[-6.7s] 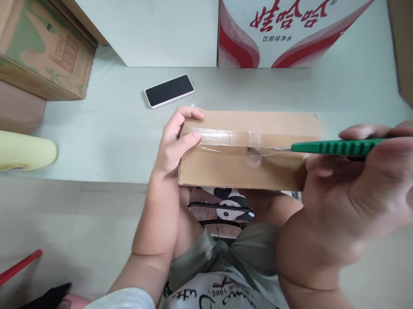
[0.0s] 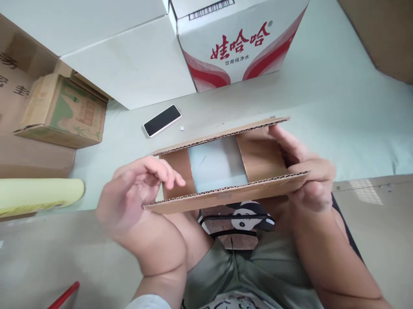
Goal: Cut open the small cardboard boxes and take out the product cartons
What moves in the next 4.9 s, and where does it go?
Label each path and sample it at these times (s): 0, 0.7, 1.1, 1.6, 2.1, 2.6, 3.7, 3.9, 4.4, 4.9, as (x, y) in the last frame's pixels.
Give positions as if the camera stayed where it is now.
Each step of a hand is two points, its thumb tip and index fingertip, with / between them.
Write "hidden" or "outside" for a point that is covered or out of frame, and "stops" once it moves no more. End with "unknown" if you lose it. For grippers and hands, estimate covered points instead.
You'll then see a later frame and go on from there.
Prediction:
small brown cardboard box: (223, 167) (214, 161) (216, 163) (211, 164) (201, 174) (238, 182) (314, 226) (309, 228) (314, 219) (334, 218)
pale blue product carton: (218, 165) (218, 165) (218, 165) (218, 165) (218, 165) (218, 165) (250, 178) (245, 175) (264, 178) (288, 176)
left hand: (146, 169)/(171, 187) (187, 165)/(200, 169) (182, 167)/(193, 178) (125, 179)/(140, 184) (55, 191)/(113, 201) (254, 203)/(232, 219) (225, 158)/(209, 163) (225, 159)/(208, 155) (217, 154)/(207, 157) (226, 163)/(230, 136)
right hand: (305, 185)/(279, 190) (283, 180)/(280, 185) (314, 182)/(271, 187) (326, 183)/(273, 182) (333, 212)/(271, 199) (333, 277)/(258, 221) (376, 219)/(306, 176) (371, 218)/(302, 175) (360, 213)/(314, 187) (353, 220)/(313, 187)

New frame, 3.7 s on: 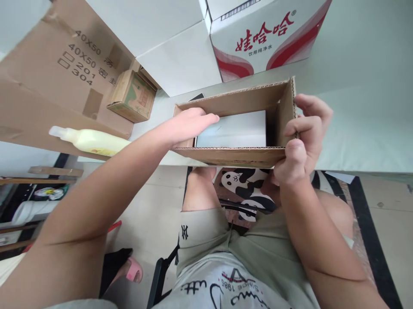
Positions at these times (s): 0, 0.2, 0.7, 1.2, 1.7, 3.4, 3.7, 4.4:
small brown cardboard box: (237, 127) (237, 129) (238, 125) (249, 124) (249, 126) (247, 114) (244, 115) (239, 133)
pale blue product carton: (232, 130) (233, 132) (239, 129) (243, 115) (244, 113) (248, 110) (246, 109) outside
left hand: (220, 119)/(211, 125) (221, 121)/(214, 123) (214, 113)/(208, 116) (213, 111)/(221, 97) (205, 106)/(214, 92) (265, 117)/(236, 99) (263, 121)/(229, 92) unknown
right hand: (293, 143)/(273, 131) (291, 144)/(271, 130) (288, 143)/(273, 135) (281, 146)/(275, 138) (280, 143)/(274, 138) (264, 141)/(264, 136) (264, 139)/(264, 133) (259, 140)/(262, 128)

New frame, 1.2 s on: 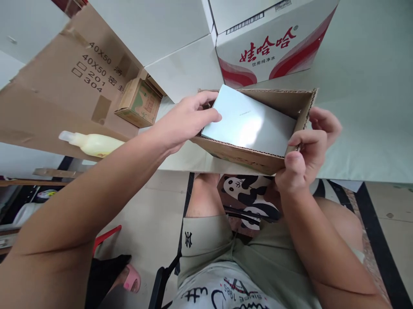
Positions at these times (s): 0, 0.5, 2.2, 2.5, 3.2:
small brown cardboard box: (255, 133) (255, 135) (254, 123) (250, 125) (245, 141)
pale blue product carton: (248, 124) (249, 121) (253, 119) (251, 117) (206, 18)
left hand: (219, 120)/(227, 107) (212, 115)/(221, 102) (271, 126)/(241, 108) (268, 129)/(234, 101) unknown
right hand: (289, 155)/(281, 147) (287, 153)/(280, 147) (271, 150)/(270, 145) (271, 148)/(270, 142) (265, 149)/(268, 137)

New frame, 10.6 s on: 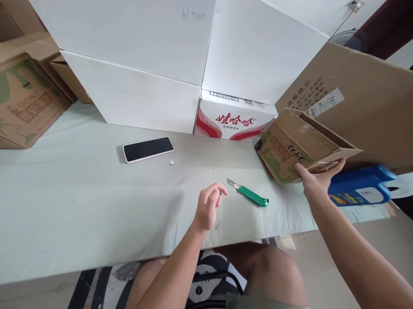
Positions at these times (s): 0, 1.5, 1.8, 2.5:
small brown cardboard box: (300, 148) (271, 112) stops
left hand: (218, 186)/(226, 198) (234, 197)/(233, 208) (229, 193)/(230, 206) (151, 193)/(162, 205)
right hand: (294, 166)/(341, 158) (266, 129)/(295, 123) unknown

